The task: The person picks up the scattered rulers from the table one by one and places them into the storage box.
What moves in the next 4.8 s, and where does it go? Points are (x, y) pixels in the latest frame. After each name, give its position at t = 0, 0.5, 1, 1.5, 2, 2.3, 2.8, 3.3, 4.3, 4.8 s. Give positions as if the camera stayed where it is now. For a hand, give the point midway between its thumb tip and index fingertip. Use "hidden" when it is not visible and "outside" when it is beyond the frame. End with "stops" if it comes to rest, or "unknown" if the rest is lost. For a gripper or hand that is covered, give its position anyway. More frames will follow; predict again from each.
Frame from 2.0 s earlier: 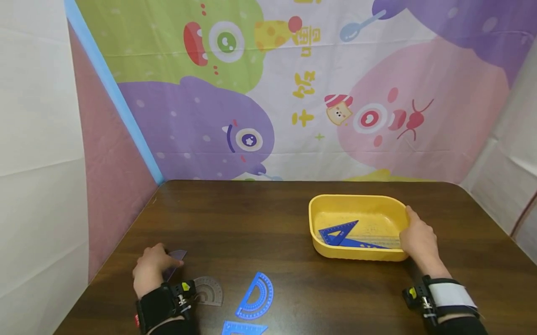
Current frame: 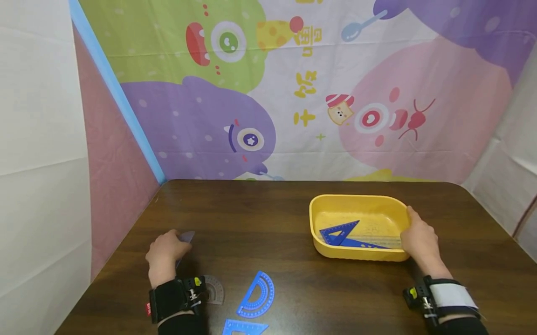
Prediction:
clear triangle ruler: (185, 238) (208, 223) (225, 216) (240, 215) (248, 214) (252, 216) (261, 214) (277, 211) (310, 223) (322, 231)
left hand: (185, 237) (208, 222) (224, 214) (237, 216) (243, 215) (248, 216) (256, 214) (270, 210) (301, 221) (312, 230)

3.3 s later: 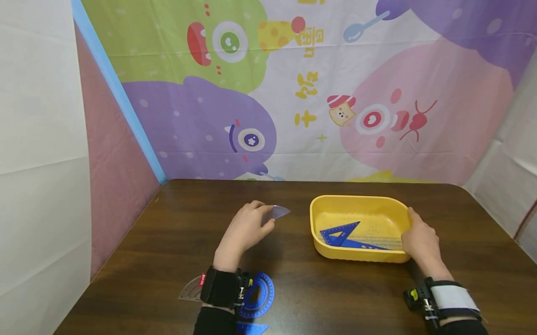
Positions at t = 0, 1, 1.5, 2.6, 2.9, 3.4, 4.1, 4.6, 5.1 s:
clear triangle ruler: (278, 212) (311, 224) (323, 232) (339, 238) (342, 238) (353, 238) (343, 240) (334, 239) (334, 239)
left hand: (271, 211) (301, 222) (313, 231) (333, 237) (337, 235) (346, 233) (334, 228) (315, 227) (298, 229)

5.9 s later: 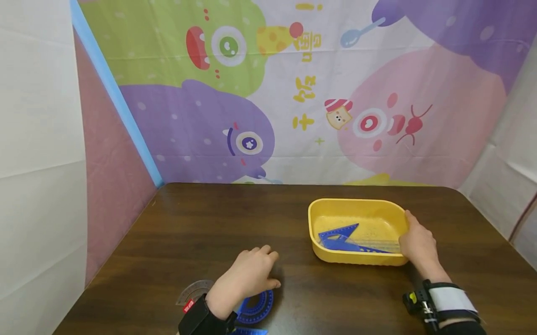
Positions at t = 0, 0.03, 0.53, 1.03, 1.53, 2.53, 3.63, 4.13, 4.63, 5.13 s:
blue protractor: (258, 303) (258, 303) (258, 303) (263, 299) (264, 295) (263, 270) (279, 246) (303, 232) (329, 223) (340, 233)
left hand: (276, 267) (275, 268) (269, 283) (269, 291) (268, 292) (268, 279) (270, 251) (292, 236) (315, 226) (329, 233)

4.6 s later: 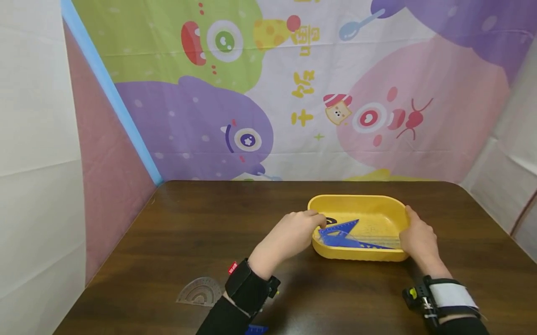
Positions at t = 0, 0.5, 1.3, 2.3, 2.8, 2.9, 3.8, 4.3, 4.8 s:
blue protractor: (328, 221) (339, 231) (353, 236) (337, 241) stops
left hand: (314, 224) (329, 230) (340, 237) (331, 236) (296, 232) (291, 232) (243, 242) (230, 255) (219, 271)

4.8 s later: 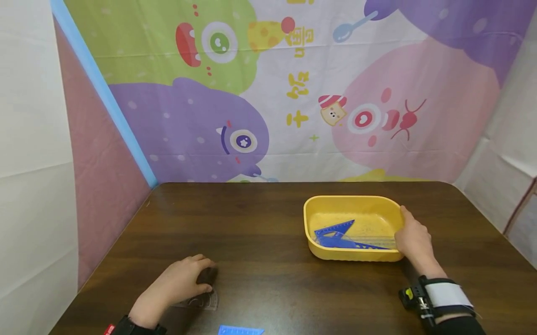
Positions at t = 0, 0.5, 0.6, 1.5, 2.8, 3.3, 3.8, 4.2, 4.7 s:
clear protractor: (201, 299) (206, 297) (207, 296) (213, 287) (211, 262) (243, 249) (283, 242) (305, 235) (323, 234)
left hand: (214, 273) (209, 283) (210, 282) (211, 284) (216, 259) (233, 246) (266, 240) (287, 233) (310, 232)

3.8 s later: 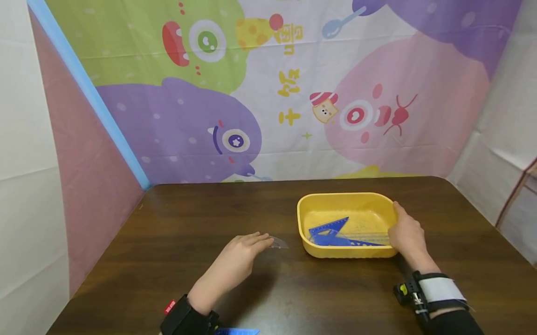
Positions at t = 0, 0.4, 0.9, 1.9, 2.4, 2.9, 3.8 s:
clear protractor: (274, 243) (296, 234) (314, 234) (335, 234) (338, 230) (331, 236) (322, 238)
left hand: (260, 240) (281, 232) (304, 231) (321, 232) (325, 229) (320, 234) (283, 255)

